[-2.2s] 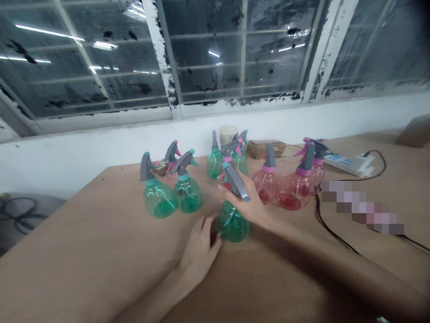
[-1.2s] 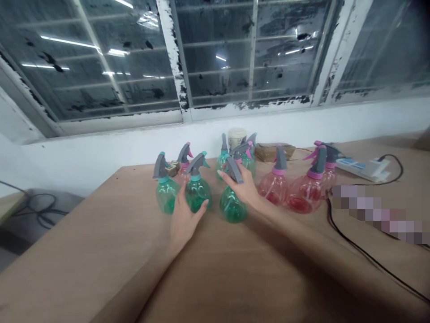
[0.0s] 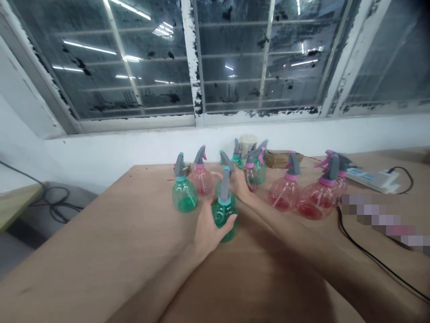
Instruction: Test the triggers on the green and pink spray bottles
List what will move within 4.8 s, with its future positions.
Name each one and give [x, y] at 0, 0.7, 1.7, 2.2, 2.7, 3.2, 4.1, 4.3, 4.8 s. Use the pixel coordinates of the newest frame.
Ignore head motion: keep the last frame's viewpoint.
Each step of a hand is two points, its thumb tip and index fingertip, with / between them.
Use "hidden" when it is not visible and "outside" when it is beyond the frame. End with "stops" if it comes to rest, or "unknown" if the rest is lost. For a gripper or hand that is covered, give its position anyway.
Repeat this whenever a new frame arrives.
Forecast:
green spray bottle with grey trigger head: [224, 175] [228, 183] stops
green spray bottle with grey trigger head: [224, 211] [257, 218] [262, 203] [266, 207] stops
left hand: [232, 214]/[218, 198] [256, 240]/[246, 206] [242, 227]/[241, 216] [243, 226]/[242, 222] [242, 228]/[244, 228] [237, 229]/[239, 231] [239, 233]/[241, 234] stops
right hand: [218, 172]/[222, 163] [244, 204]/[250, 176] [255, 185]/[249, 179] [252, 181]/[255, 188] [250, 187]/[245, 176] [250, 188]/[245, 173] [252, 183]/[253, 188] [252, 185]/[249, 185] [251, 186]/[246, 178]

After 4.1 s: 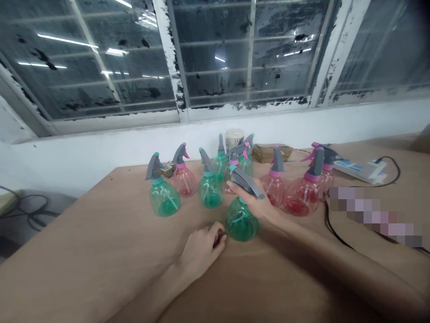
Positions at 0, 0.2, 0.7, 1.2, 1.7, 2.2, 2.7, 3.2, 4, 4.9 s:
right hand: [230, 185]/[232, 190] [230, 187]/[228, 187] [230, 188]/[225, 180] [229, 188]/[226, 180] [230, 187]/[227, 183] [231, 189]/[227, 184] [231, 192]/[225, 178] [231, 193]/[225, 180] [229, 189]/[227, 186] [230, 190]/[227, 183]

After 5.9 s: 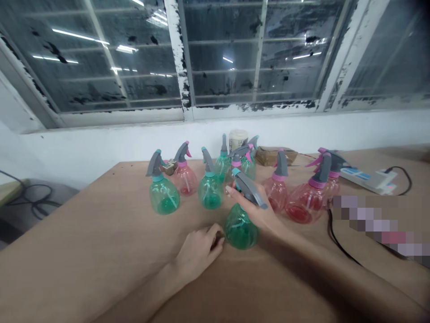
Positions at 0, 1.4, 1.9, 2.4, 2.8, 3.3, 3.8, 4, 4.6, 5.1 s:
green spray bottle with grey trigger head: [242, 218] [228, 240] [188, 222] [186, 197] [185, 186] [190, 187] stops
green spray bottle with grey trigger head: [164, 189] [164, 189] [164, 189] [159, 191] [152, 216] [196, 220] [236, 210] [237, 208] [243, 210] [245, 210]
left hand: [219, 240]/[220, 242] [219, 254]/[207, 222] [161, 212]/[139, 196] [167, 202]/[150, 189] [158, 232]/[141, 212] [197, 240]/[182, 213] [236, 229]/[221, 201] [230, 230]/[222, 203] [228, 237]/[229, 209] [229, 237]/[230, 214]
right hand: [229, 191]/[233, 194] [204, 233]/[213, 195] [180, 241]/[198, 199] [178, 210]/[197, 183] [176, 202]/[196, 179] [225, 216]/[222, 206] [235, 195]/[247, 171] [231, 193]/[240, 169] [229, 196]/[225, 182] [234, 190]/[231, 174]

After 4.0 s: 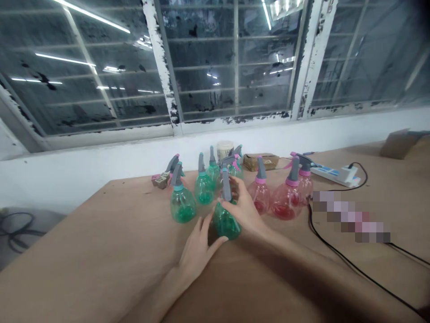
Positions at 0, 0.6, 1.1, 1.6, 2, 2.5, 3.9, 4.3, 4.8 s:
green spray bottle with grey trigger head: [227, 213] [232, 213] [233, 214] [236, 213] stops
left hand: [224, 236]/[214, 211] [223, 242]/[221, 215] [223, 242]/[222, 220] [223, 241]/[222, 221] [222, 240]/[221, 221] [220, 238]/[221, 224] stops
right hand: [221, 200]/[227, 177] [219, 202]/[215, 190] [223, 197]/[219, 183] [225, 197]/[220, 185] [226, 196]/[221, 186] [225, 193]/[223, 185] [227, 194]/[224, 186] [227, 194]/[224, 187] [223, 191]/[226, 191]

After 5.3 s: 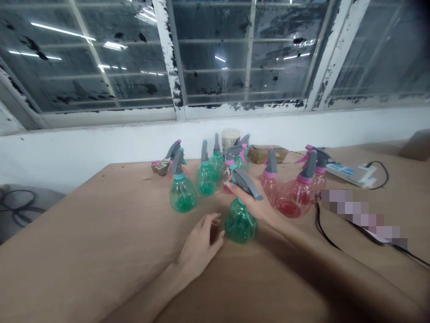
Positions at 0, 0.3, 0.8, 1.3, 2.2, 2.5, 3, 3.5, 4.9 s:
left hand: [219, 234]/[221, 219] [220, 235]/[222, 221] [221, 235]/[224, 219] [228, 240]/[226, 217] [220, 231]/[218, 216] stops

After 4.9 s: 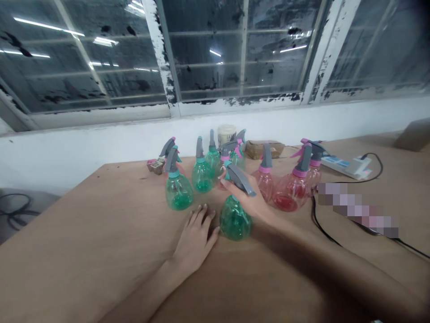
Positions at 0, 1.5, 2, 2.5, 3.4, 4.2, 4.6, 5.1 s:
green spray bottle with grey trigger head: [234, 210] hidden [136, 212] stops
pink spray bottle with grey trigger head: [224, 168] [224, 168] [226, 174] [227, 208] [227, 206] [222, 206] [225, 204] [227, 204]
right hand: [223, 183]/[223, 181] [220, 163]/[238, 149] [221, 160]/[236, 152] [221, 187]/[222, 169] [231, 185]/[226, 180] [228, 186]/[228, 186] [227, 185]/[217, 176] [227, 185]/[218, 176]

